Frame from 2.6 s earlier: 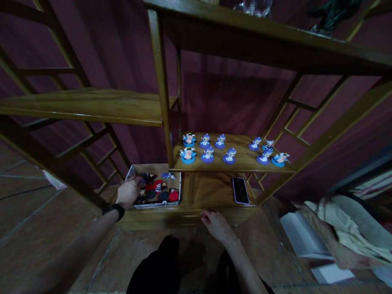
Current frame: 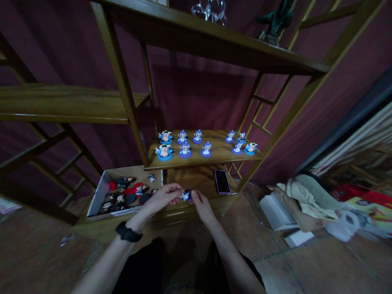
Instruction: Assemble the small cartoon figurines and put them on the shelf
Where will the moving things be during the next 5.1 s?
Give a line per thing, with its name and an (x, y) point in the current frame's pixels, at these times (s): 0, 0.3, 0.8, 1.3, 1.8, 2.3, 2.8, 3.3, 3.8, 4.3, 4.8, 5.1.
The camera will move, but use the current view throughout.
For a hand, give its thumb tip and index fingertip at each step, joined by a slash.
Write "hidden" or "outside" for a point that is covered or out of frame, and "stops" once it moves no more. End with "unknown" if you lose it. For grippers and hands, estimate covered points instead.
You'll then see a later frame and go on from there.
round purple figurine base: (189, 197) (194, 192) (195, 190) (199, 192) (203, 189) (203, 188) (203, 188) (201, 191) (201, 192) (202, 194) stops
small purple and white cartoon figurine: (185, 196) (200, 188) (207, 185) (213, 185) (210, 185) (210, 186) (209, 186) (207, 188) stops
left hand: (185, 192)/(184, 196) (195, 183)/(193, 187) (194, 188)/(196, 187) (197, 188)/(199, 188) (201, 187)/(201, 186) (203, 188)/(202, 187) (203, 188)/(202, 188) (203, 190)/(201, 191) (202, 192)/(200, 192) (202, 190)/(201, 191) stops
right hand: (193, 193)/(187, 197) (196, 192)/(195, 191) (204, 190)/(205, 191) (211, 187)/(213, 186) (209, 187)/(211, 185) (208, 187)/(211, 185) (207, 187)/(210, 184) (204, 190)/(206, 186) (204, 192)/(205, 187) (205, 192)/(205, 185) (209, 188)/(207, 187) (208, 189)/(208, 189)

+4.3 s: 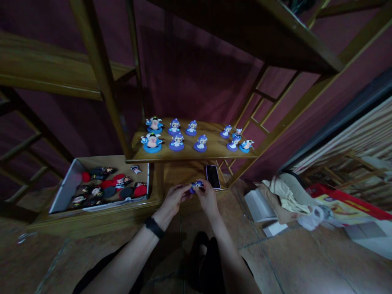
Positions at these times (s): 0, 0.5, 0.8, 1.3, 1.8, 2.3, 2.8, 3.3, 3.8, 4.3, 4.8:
round purple figurine base: (193, 189) (195, 187) (196, 189) (193, 189) (194, 189) (193, 194) (194, 189) (196, 189) (196, 186) (202, 186) (205, 187)
small purple and white cartoon figurine: (197, 185) (196, 182) (197, 183) (194, 184) (198, 186) (195, 189) (194, 183) (197, 184) (197, 184) (202, 184) (205, 185)
left hand: (193, 186)/(191, 187) (193, 185)/(192, 183) (193, 187)/(192, 184) (192, 188)/(190, 186) (195, 191)/(192, 185) (193, 196)/(191, 189) (193, 191)/(190, 184) (198, 191)/(192, 187) (196, 191)/(195, 184) (194, 191)/(199, 187) (195, 193)/(203, 186)
right hand: (195, 188)/(196, 181) (200, 184)/(198, 183) (200, 185)/(199, 185) (197, 187)/(197, 186) (196, 188)/(196, 182) (194, 192)/(193, 186) (201, 184)/(199, 184) (201, 186)/(201, 186) (201, 186)/(203, 184) (203, 189)/(206, 185) (205, 190)/(207, 186)

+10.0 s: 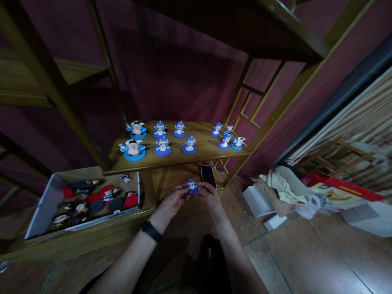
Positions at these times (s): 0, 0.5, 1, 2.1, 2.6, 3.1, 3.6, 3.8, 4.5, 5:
left hand: (190, 190)/(189, 185) (188, 189)/(188, 185) (189, 190)/(188, 187) (198, 195)/(195, 188) (198, 197)/(196, 190) (198, 194)/(194, 186) (192, 190)/(191, 185) (192, 190)/(191, 188) (192, 191)/(191, 188) (193, 188)/(191, 185)

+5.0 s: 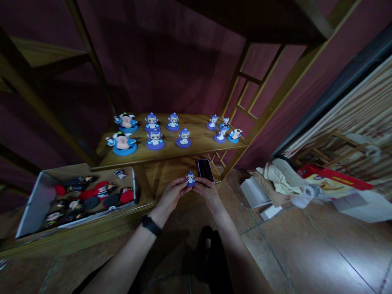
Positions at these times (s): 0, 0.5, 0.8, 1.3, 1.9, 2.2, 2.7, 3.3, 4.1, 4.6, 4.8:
left hand: (189, 182)/(187, 180) (195, 189)/(193, 181) (195, 190)/(191, 182) (196, 193)/(190, 185) (195, 191)/(192, 182) (190, 183)/(190, 181) (189, 185)/(186, 182) (191, 185)/(190, 181) (189, 184)/(188, 180) (192, 185)/(191, 180) (195, 187)/(192, 181)

